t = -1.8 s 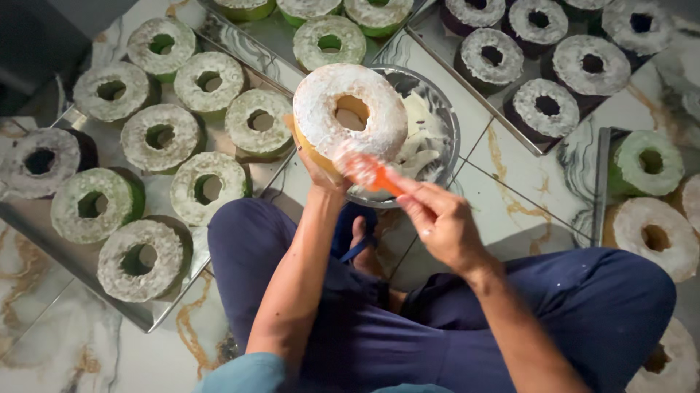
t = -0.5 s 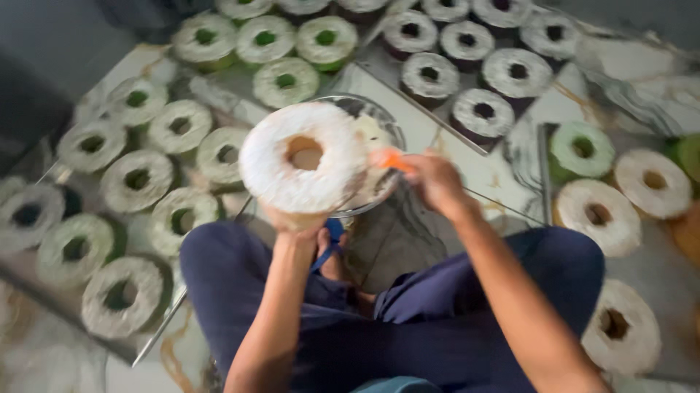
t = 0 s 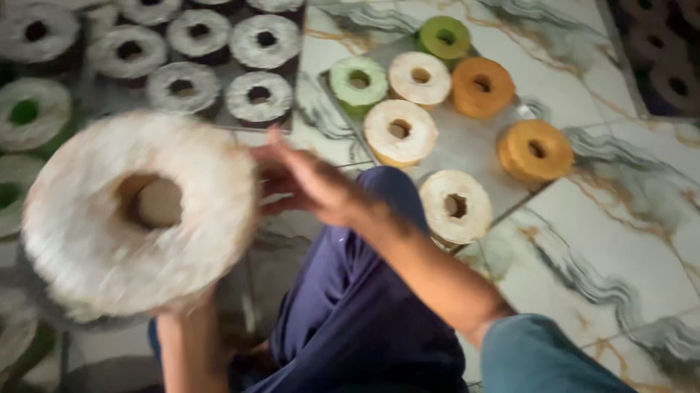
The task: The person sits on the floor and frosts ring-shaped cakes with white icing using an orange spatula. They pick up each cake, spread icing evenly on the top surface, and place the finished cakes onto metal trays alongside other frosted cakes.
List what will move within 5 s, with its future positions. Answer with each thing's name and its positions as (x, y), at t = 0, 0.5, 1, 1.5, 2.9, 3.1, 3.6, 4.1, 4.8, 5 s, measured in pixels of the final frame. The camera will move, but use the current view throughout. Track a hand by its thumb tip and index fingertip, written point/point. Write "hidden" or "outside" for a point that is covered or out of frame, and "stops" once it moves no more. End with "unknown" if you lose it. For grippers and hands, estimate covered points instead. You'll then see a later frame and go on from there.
white-frosted yellow ring cake: (142, 213) (498, 96) (484, 134) (478, 130) (431, 118) stops
yellow ring cake: (535, 152) (535, 152) (535, 152) (535, 152) (535, 152) (452, 192) (450, 188) (449, 172) (52, 225) outside
orange spatula: (210, 214) (206, 220) (206, 220) (206, 220) (206, 220) (206, 220) (206, 220) (206, 220) (206, 220) (185, 226)
metal tray of yellow and green cakes: (451, 136) (451, 136) (451, 136) (451, 136) (436, 124) (425, 116) stops
left hand: (167, 193)/(210, 144) (429, 62)/(460, 73) (457, 96)/(453, 104) (459, 103)/(450, 118) (382, 81)/(399, 85) (362, 88)/(375, 89) (400, 110)/(401, 119) (421, 127)/(465, 126) outside outside
right hand: (279, 146)/(245, 162) (609, 80)/(530, 94) (549, 125)/(504, 138) (542, 115)/(502, 125) (406, 190)/(413, 191) (424, 179)/(438, 164) (435, 169)/(462, 149) (465, 142)/(471, 124) (167, 208)/(148, 181) (206, 217)/(202, 212)

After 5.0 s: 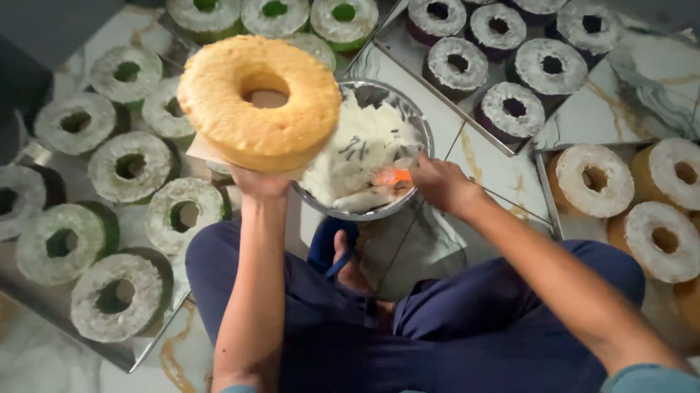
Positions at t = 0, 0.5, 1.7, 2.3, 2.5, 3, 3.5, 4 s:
yellow ring cake: (260, 100) (260, 107) (293, 115) (323, 124) (323, 128) (336, 133) (329, 132) (324, 129)
orange spatula: (396, 176) (394, 139) (346, 166) (351, 111) (313, 125) (335, 173) (377, 182) (325, 166)
left hand: (218, 129)/(241, 95) (220, 134)/(242, 105) (257, 140)/(283, 119) (273, 136)/(304, 118) (278, 133)/(307, 121) (292, 137)/(315, 129) (283, 141)/(316, 127) (283, 145)/(319, 127)
right hand: (420, 183)/(419, 176) (412, 138)/(404, 126) (391, 186)/(365, 159) (367, 139)/(356, 108) (349, 156)/(319, 123) (389, 188)/(346, 162) (418, 202)/(389, 175) (359, 187)/(345, 157)

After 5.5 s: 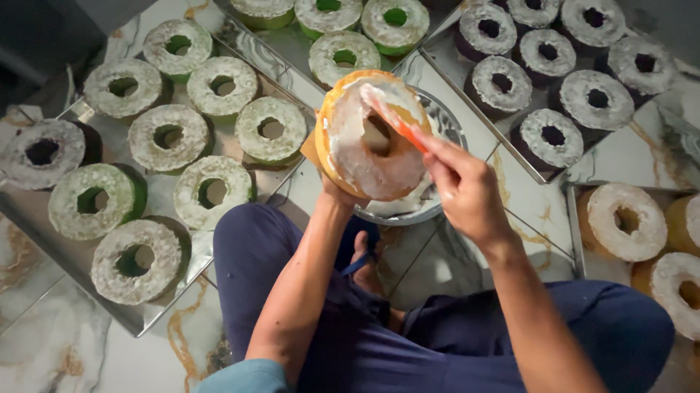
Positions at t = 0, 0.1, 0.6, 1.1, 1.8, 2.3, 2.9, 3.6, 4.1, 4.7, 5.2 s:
yellow ring cake: (373, 135) (374, 136) (374, 131) (372, 130) (373, 134) (371, 132) (318, 110) (322, 114) (347, 124) (362, 129) (369, 141)
orange spatula: (402, 129) (394, 133) (418, 180) (465, 157) (434, 142) (442, 118) (399, 134) (438, 127) (393, 121) (371, 127) (383, 95)
left hand: (328, 138)/(359, 127) (331, 138)/(361, 131) (347, 141)/(371, 136) (332, 141)/(354, 130) (333, 144)/(355, 131) (333, 147)/(351, 135) (281, 131)/(303, 110) (285, 128)/(307, 102) (306, 139)/(335, 118) (326, 143)/(351, 125) (327, 135)/(359, 123)
right hand: (426, 165)/(416, 134) (422, 164)/(407, 134) (449, 197)/(433, 169) (470, 199)/(472, 169) (458, 169)/(457, 141) (451, 158)/(449, 130) (412, 151)/(407, 145) (460, 151)/(442, 144) (411, 141)/(405, 112) (401, 152)/(383, 122) (416, 118)/(407, 91)

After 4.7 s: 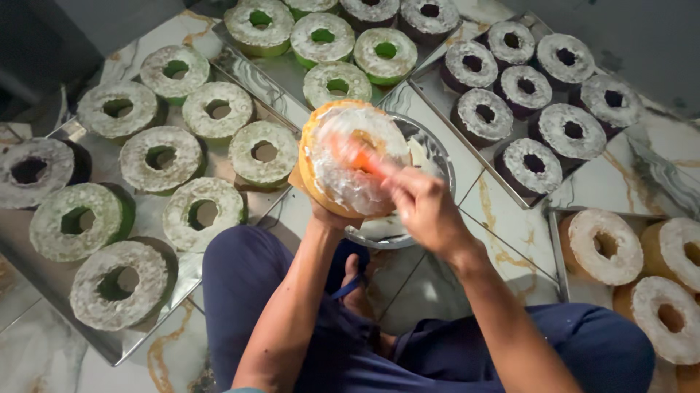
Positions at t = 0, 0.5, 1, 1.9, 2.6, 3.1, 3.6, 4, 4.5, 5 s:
yellow ring cake: (354, 157) (361, 169) (366, 169) (359, 165) (364, 173) (365, 170) (365, 168) (368, 173) (362, 167) (358, 161)
orange spatula: (366, 159) (378, 131) (410, 140) (423, 177) (425, 154) (373, 174) (366, 184) (379, 148) (382, 217) (418, 195)
left hand: (319, 169)/(344, 154) (321, 163)/(353, 152) (325, 171)/(348, 160) (326, 176)/(344, 164) (334, 184)/(349, 169) (370, 197)/(366, 170) (325, 166)/(352, 159) (330, 166)/(354, 163) (323, 172)/(343, 163) (324, 172)/(342, 162)
right hand: (395, 183)/(378, 156) (409, 153)/(401, 128) (424, 172)/(420, 145) (448, 204)/(446, 174) (439, 179)/(433, 157) (396, 186)/(382, 163) (398, 201)/(386, 175) (400, 184)/(393, 159) (411, 231)/(398, 204) (437, 217)/(427, 195)

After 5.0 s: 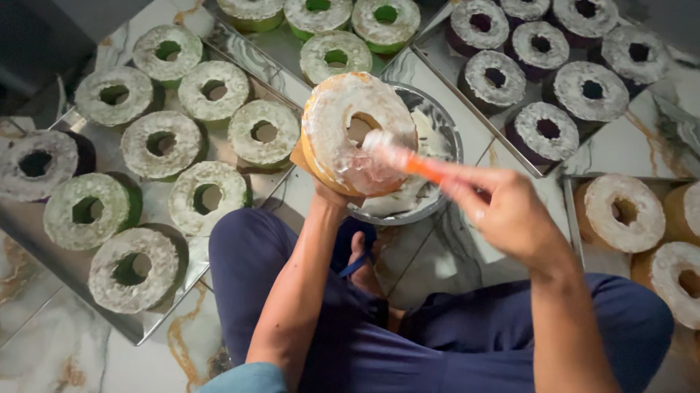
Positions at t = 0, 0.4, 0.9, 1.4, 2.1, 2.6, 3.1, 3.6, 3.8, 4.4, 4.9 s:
yellow ring cake: (359, 133) (356, 131) (353, 131) (344, 128) (345, 131) (340, 129) (347, 137) (357, 144) (358, 147) (373, 152) (376, 153)
orange spatula: (413, 164) (377, 175) (366, 169) (412, 163) (388, 181) (396, 186) (451, 140) (432, 149) (455, 126) (428, 125) (415, 118)
left hand: (324, 148)/(342, 135) (315, 144)/(348, 134) (313, 144)/(343, 130) (305, 140)/(337, 117) (311, 145)/(334, 129) (308, 140)/(331, 125) (311, 139)/(334, 131) (318, 141)/(342, 130) (317, 141)/(343, 131) (330, 142)/(360, 139) (325, 137)/(362, 136)
right hand: (435, 186)/(423, 163) (412, 200)/(404, 172) (395, 192)/(389, 163) (427, 196)/(426, 168) (422, 208)/(418, 181) (420, 217)/(413, 190) (462, 174)/(457, 144) (461, 173)/(458, 146) (468, 169)/(464, 140) (440, 163)/(434, 138) (434, 150)/(427, 123)

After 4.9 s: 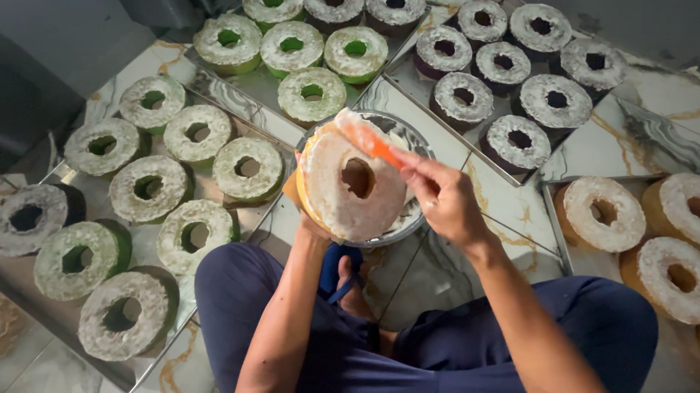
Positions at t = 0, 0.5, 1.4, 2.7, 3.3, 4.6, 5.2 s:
yellow ring cake: (352, 179) (349, 179) (355, 186) (325, 170) (325, 173) (331, 167) (332, 163)
orange spatula: (377, 146) (348, 182) (383, 115) (428, 189) (395, 165) (366, 186) (359, 212)
left hand: (302, 169)/(337, 164) (301, 168)/(340, 166) (299, 173)/(336, 167) (293, 172)/(332, 161) (292, 174)/(332, 158) (284, 178)/(313, 158) (278, 177)/(313, 151)
right hand: (399, 175)/(389, 150) (378, 198)/(362, 173) (423, 116)/(409, 106) (445, 204)/(431, 182) (425, 189)/(409, 169) (397, 203)/(384, 186) (388, 236)/(380, 209)

